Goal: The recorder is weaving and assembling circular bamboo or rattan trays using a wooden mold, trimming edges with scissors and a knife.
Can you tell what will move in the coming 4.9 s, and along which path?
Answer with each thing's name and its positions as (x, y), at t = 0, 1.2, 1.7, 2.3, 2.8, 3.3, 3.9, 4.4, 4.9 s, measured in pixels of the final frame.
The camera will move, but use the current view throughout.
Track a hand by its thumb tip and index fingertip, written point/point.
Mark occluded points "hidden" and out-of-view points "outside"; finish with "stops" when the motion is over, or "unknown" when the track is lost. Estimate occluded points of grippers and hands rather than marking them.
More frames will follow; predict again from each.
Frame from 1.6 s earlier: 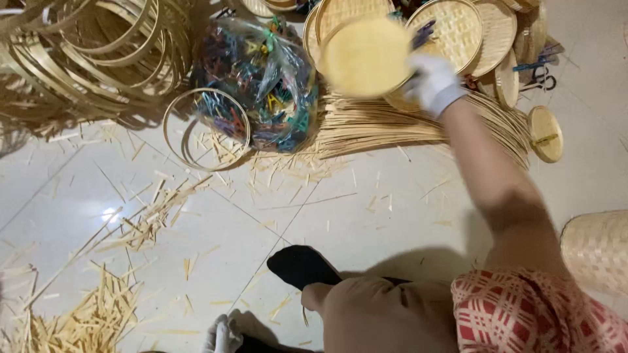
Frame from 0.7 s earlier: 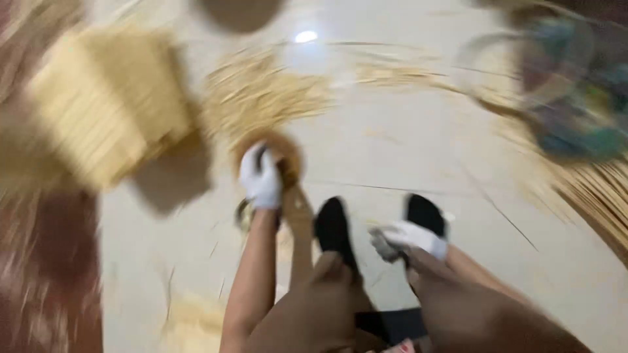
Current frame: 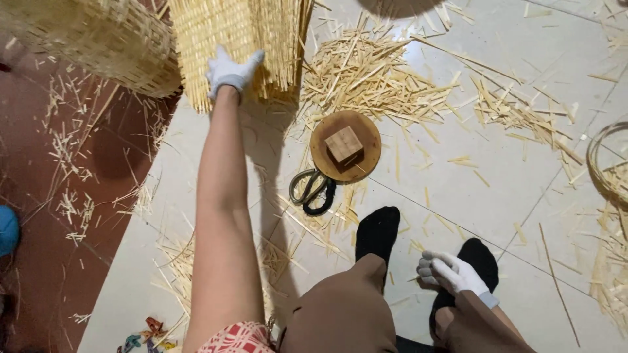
round wooden mold with block handle: (344, 147) (350, 151) (426, 216) (433, 215) (434, 216) (428, 218) stops
woven bamboo mat: (211, 47) (427, 214) (423, 214) (426, 210) (428, 212) (432, 211) (440, 214) stops
thin bamboo strip: hidden hidden hidden hidden hidden hidden hidden (385, 195) (345, 181)
left hand: (263, 52)/(216, 45) (361, 165)/(359, 129) (423, 233)/(438, 192) (428, 237)/(436, 196) (428, 238)/(437, 196) (427, 237)/(438, 195) (409, 216)/(413, 186) (365, 243)/(360, 246) (312, 200)/(313, 198)
right hand: (436, 260)/(423, 256) (456, 235)/(456, 221) (464, 230)/(454, 227) (467, 229)/(457, 230) (469, 231)/(460, 235) (468, 232)/(459, 233) (453, 229)/(449, 218) (456, 234)/(451, 221) (453, 232)/(447, 224)

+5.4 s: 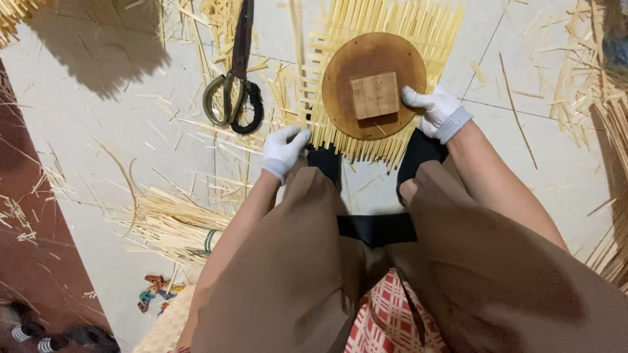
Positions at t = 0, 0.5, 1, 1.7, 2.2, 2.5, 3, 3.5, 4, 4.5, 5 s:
woven bamboo mat: (378, 80) (381, 77) (371, 73) (387, 57) (385, 49) (382, 53) (388, 53) (385, 47) (388, 46) (399, 43) (400, 41)
thin bamboo strip: (298, 61) (145, 167) hidden hidden hidden hidden hidden hidden hidden hidden hidden
left hand: (308, 133)/(309, 136) (170, 178)/(167, 175) (178, 177)/(174, 181) (356, 94)/(375, 68) (344, 110)/(378, 64) (346, 100)/(376, 66) (350, 64)/(361, 34) (353, 50)/outside (358, 43)/outside (370, 30)/outside (367, 22)/outside
right hand: (405, 89)/(396, 76) (405, 92)/(398, 76) (411, 89)/(412, 62) (425, 84)/(396, 78) (398, 122)/(401, 65) (399, 117)/(399, 67) (409, 88)/(428, 4) (408, 82)/outside (410, 83)/outside (399, 86)/outside (399, 85)/outside

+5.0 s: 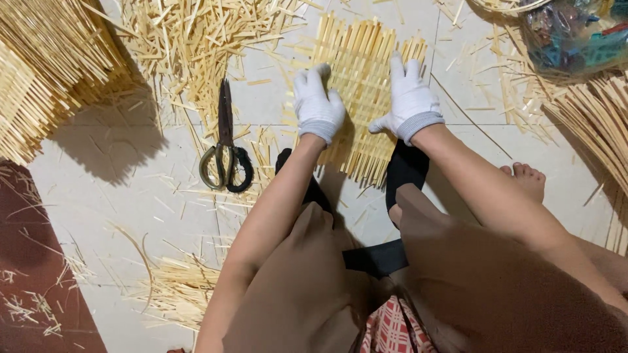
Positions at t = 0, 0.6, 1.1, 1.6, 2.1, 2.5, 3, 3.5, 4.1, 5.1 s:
woven bamboo mat: (361, 100) (360, 102) (356, 106) (356, 109) (352, 100) (351, 90) (353, 90) (379, 96) (364, 104) (352, 99)
left hand: (332, 92)/(326, 68) (328, 91)/(327, 59) (333, 99)/(322, 50) (333, 105)/(325, 59) (340, 92)/(338, 73) (360, 150)/(359, 101) (364, 155)/(363, 114) (373, 158)/(376, 117) (365, 157)/(367, 117) (328, 110)/(317, 95)
right hand: (370, 133)/(401, 52) (372, 135)/(399, 52) (375, 134)/(389, 51) (378, 134)/(384, 57) (375, 125)/(368, 80) (364, 157)/(369, 92) (364, 157)/(372, 104) (466, 245)/(472, 241) (357, 84)/(348, 54) (376, 108)/(401, 88)

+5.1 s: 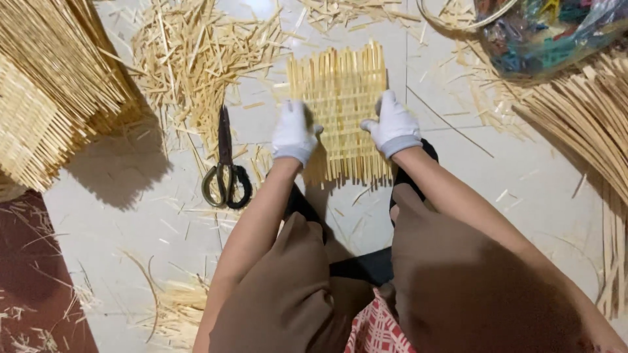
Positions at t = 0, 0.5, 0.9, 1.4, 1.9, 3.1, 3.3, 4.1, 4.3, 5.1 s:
woven bamboo mat: (341, 115) (339, 121) (337, 103) (336, 111) (335, 102) (335, 102) (335, 102) (343, 115) (351, 140) (347, 143)
thin bamboo hoop: (468, 10) (468, 10) (468, 10) outside outside (329, 87) (331, 88) (345, 123) (351, 144) (342, 146)
left hand: (320, 126)/(308, 113) (315, 133)/(306, 114) (314, 133)/(324, 111) (315, 126)/(322, 112) (322, 103)/(318, 77) (295, 108)/(290, 93) (295, 106)/(291, 92) (303, 120)/(299, 99) (311, 142)/(310, 122) (314, 132)/(309, 119)
right hand: (363, 121)/(384, 102) (370, 123)/(378, 109) (360, 112)/(381, 92) (434, 17)/(437, 7) (451, 74)/(441, 61) (375, 84)/(377, 72) (373, 87)/(376, 71) (380, 99)/(383, 83) (390, 128)/(391, 113) (381, 128)/(383, 111)

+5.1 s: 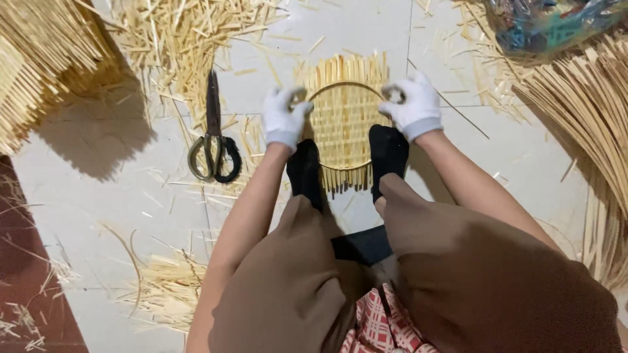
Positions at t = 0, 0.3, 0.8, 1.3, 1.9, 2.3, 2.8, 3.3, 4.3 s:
woven bamboo mat: (345, 124) (348, 124) (346, 125) (344, 127) (342, 127) (340, 129) (340, 134) (343, 133) (360, 112)
thin bamboo hoop: (346, 126) (349, 127) (348, 125) (345, 126) (344, 127) (342, 128) (342, 133) (349, 131) (365, 113)
left hand: (310, 110)/(305, 96) (335, 87)/(345, 74) (333, 88)/(351, 75) (344, 81)/(348, 78) (332, 83)/(335, 73) (313, 110)/(316, 96) (314, 111)/(314, 101) (314, 117)/(305, 105) (329, 101)/(329, 105)
right hand: (381, 110)/(383, 92) (368, 94)/(362, 81) (370, 90)/(363, 80) (355, 78)/(359, 84) (353, 76)/(356, 83) (336, 85)/(332, 65) (319, 93)/(328, 98) (313, 92)/(321, 86) (390, 66)/(394, 78)

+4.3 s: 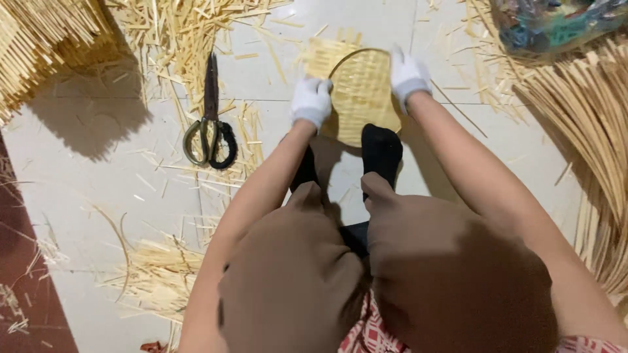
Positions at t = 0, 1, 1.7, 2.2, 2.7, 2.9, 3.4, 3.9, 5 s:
woven bamboo mat: (359, 96) (349, 116) (346, 121) (341, 122) (343, 126) (343, 126) (350, 120) (354, 56) (364, 67)
thin bamboo hoop: (364, 98) (351, 116) (348, 120) (345, 122) (346, 124) (346, 125) (352, 120) (354, 56) (365, 74)
left hand: (327, 84)/(327, 89) (342, 78)/(345, 69) (338, 79)/(339, 73) (316, 106)/(312, 94) (315, 102)/(316, 100) (315, 113)/(313, 99) (312, 116)/(316, 123) (316, 86)/(304, 66) (337, 84)/(342, 69)
right hand: (392, 50)/(395, 64) (356, 77)/(358, 69) (350, 62)/(354, 75) (333, 77)/(331, 68) (319, 87)/(330, 92) (343, 83)/(341, 79) (372, 73)/(375, 89) (413, 39)/(394, 40) (389, 65)/(394, 55)

